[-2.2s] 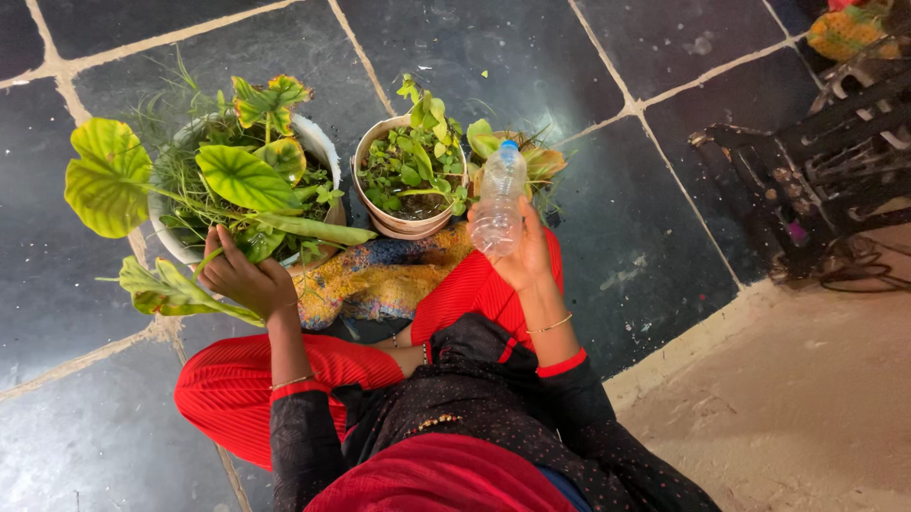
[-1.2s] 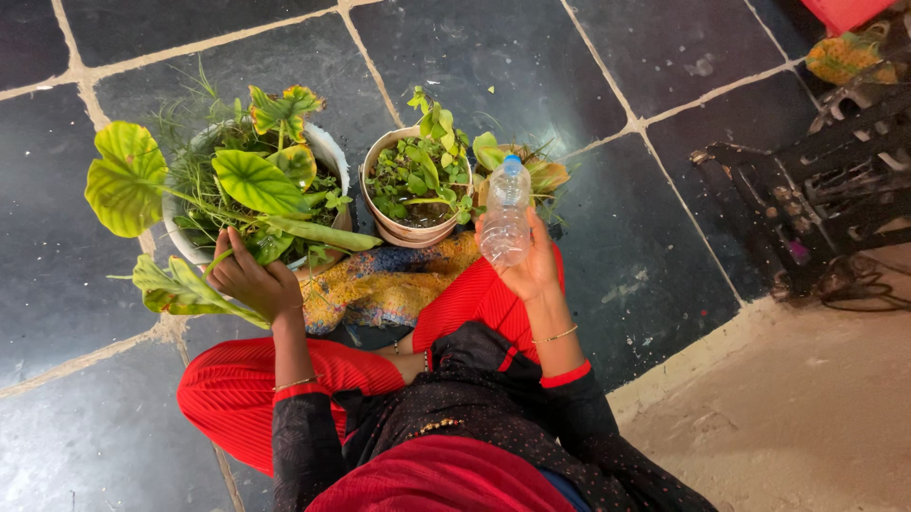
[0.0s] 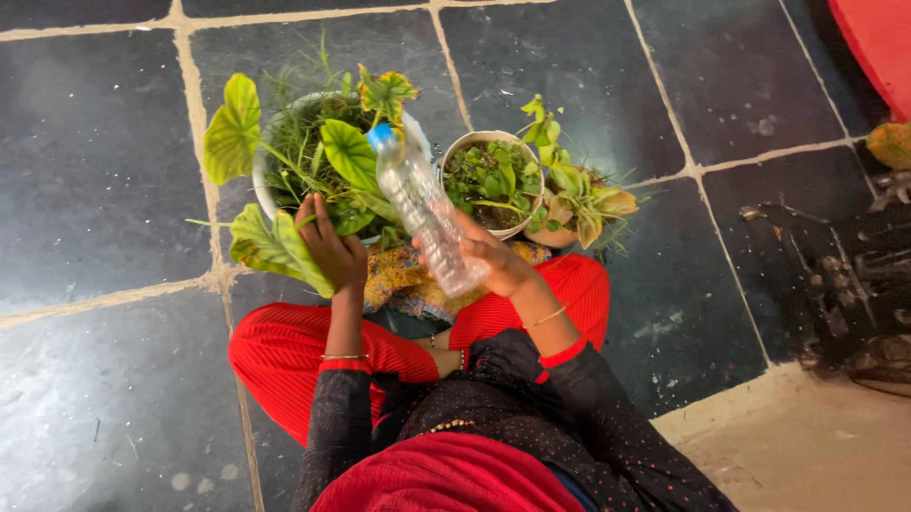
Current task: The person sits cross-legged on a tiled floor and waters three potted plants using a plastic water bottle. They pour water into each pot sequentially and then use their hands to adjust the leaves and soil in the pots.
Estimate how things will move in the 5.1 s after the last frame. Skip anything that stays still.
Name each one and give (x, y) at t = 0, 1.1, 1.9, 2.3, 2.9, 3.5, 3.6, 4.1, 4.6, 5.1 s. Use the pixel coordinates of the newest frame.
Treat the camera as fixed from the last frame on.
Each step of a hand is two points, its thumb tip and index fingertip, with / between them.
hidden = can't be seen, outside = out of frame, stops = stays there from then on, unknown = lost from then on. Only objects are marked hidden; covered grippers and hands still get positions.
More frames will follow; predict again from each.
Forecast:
clear plastic water bottle with blue cap: (426, 210) (344, 163) (336, 161) (337, 175) (438, 212) (480, 248) (480, 249) (475, 250) stops
right hand: (468, 245)/(428, 203) (392, 136)/(338, 163) (397, 136)/(334, 162) (390, 151)/(333, 181) (459, 242)/(462, 199) (505, 252)/(469, 249) stops

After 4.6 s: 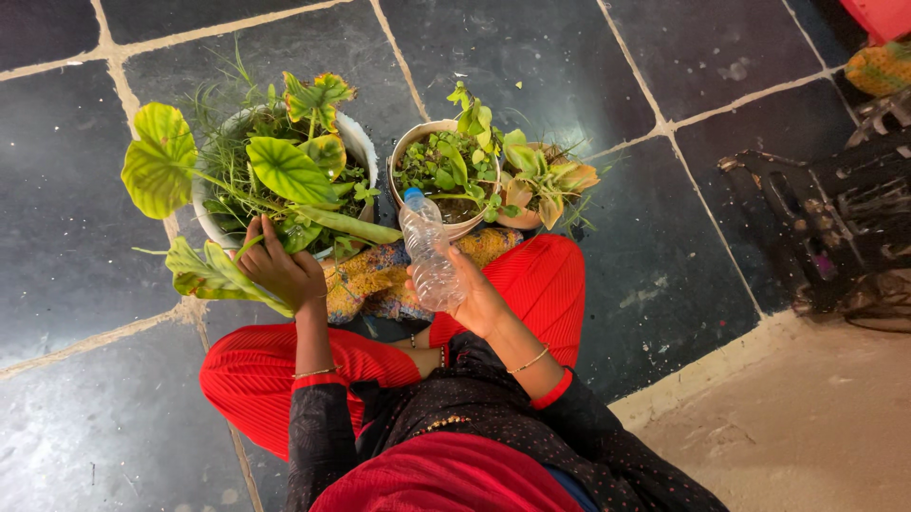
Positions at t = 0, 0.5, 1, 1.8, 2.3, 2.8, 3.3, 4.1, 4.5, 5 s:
clear plastic water bottle with blue cap: (428, 250) (427, 250) (430, 252) (441, 250) (583, 207) (640, 146) (633, 145) (631, 99) (421, 102) (321, 65)
right hand: (456, 250)/(423, 250) (454, 249)/(422, 248) (459, 248)/(423, 250) (453, 265)/(439, 241) (586, 268)/(604, 212) (670, 178)/(667, 142) (660, 151)/(649, 135) (643, 142)/(673, 91) (489, 109)/(450, 82) (358, 66)/(321, 51)

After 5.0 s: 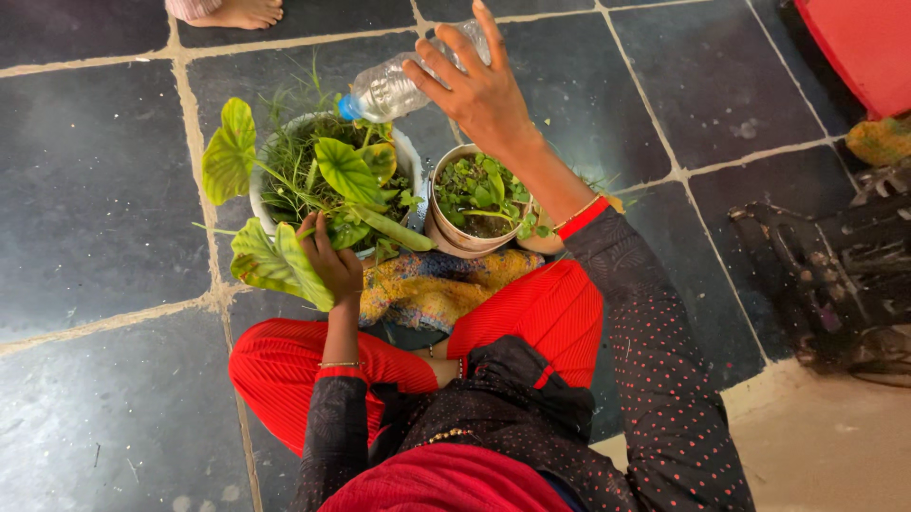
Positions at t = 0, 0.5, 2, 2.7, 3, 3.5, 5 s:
clear plastic water bottle with blue cap: (413, 77) (419, 77) (468, 265) (484, 251) (487, 252) (487, 248) (680, 181)
right hand: (445, 81)/(416, 64) (468, 96)/(444, 49) (489, 273)/(456, 273) (510, 263)/(467, 259) (513, 261)/(468, 258) (513, 263)/(469, 258) (703, 211)/(710, 175)

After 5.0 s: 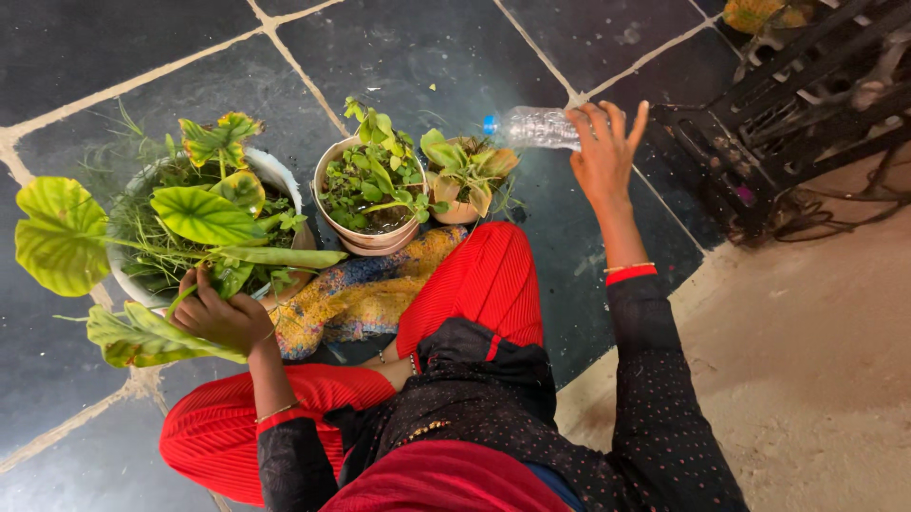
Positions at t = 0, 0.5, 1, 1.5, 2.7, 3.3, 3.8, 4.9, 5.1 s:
clear plastic water bottle with blue cap: (547, 128) (532, 121) (531, 124) (372, 258) (164, 192) (305, 259) (359, 282) stops
left hand: (224, 294)/(198, 266) (225, 299)/(201, 270) (225, 302)/(197, 274) (210, 310)/(179, 285) (220, 312)/(198, 281) (213, 310)/(194, 280) stops
right hand: (579, 150)/(570, 115) (559, 121)/(547, 106) (542, 166)/(558, 123) (415, 291)/(397, 245) (222, 178)/(155, 168) (333, 298)/(322, 270) (384, 284)/(352, 296) (388, 276)/(351, 297) (389, 277)/(352, 299)

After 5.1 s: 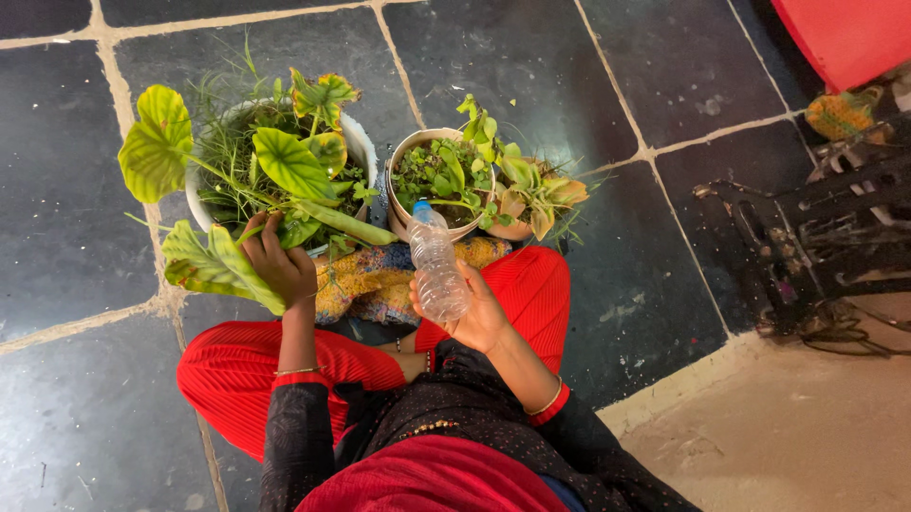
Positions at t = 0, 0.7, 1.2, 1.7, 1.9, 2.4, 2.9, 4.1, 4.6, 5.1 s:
clear plastic water bottle with blue cap: (437, 263) (430, 264) (628, 171) (622, 154) (613, 153) (622, 147) (592, 194) (420, 209) (418, 194) (407, 195)
right hand: (463, 260)/(421, 272) (447, 287)/(426, 274) (637, 209)/(668, 170) (646, 172)/(643, 142) (641, 169)/(634, 141) (648, 160)/(641, 137) (597, 227)/(620, 185) (452, 195)/(419, 182) (444, 181)/(417, 165) (444, 181)/(409, 163)

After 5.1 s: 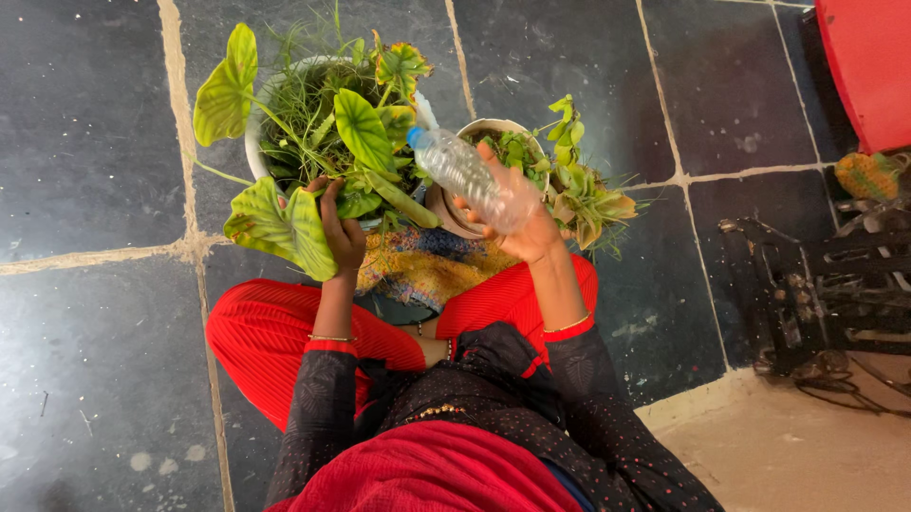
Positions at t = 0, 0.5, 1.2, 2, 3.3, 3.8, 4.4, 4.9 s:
clear plastic water bottle with blue cap: (473, 178) (460, 190) (466, 190) (470, 160) (464, 233) (513, 234) (708, 187) (697, 173)
left hand: (341, 216)/(339, 182) (342, 217)/(342, 183) (343, 219)/(343, 187) (344, 219)/(341, 184) (342, 213)/(340, 181) (341, 218)/(332, 187) (469, 251)/(491, 228) (488, 268)/(503, 234)
right hand: (515, 172)/(480, 146) (510, 180)/(465, 159) (520, 179)/(478, 170) (532, 143)/(480, 134) (495, 245)/(477, 218) (509, 301)/(512, 263) (672, 228)/(720, 195) (712, 183)/(707, 160)

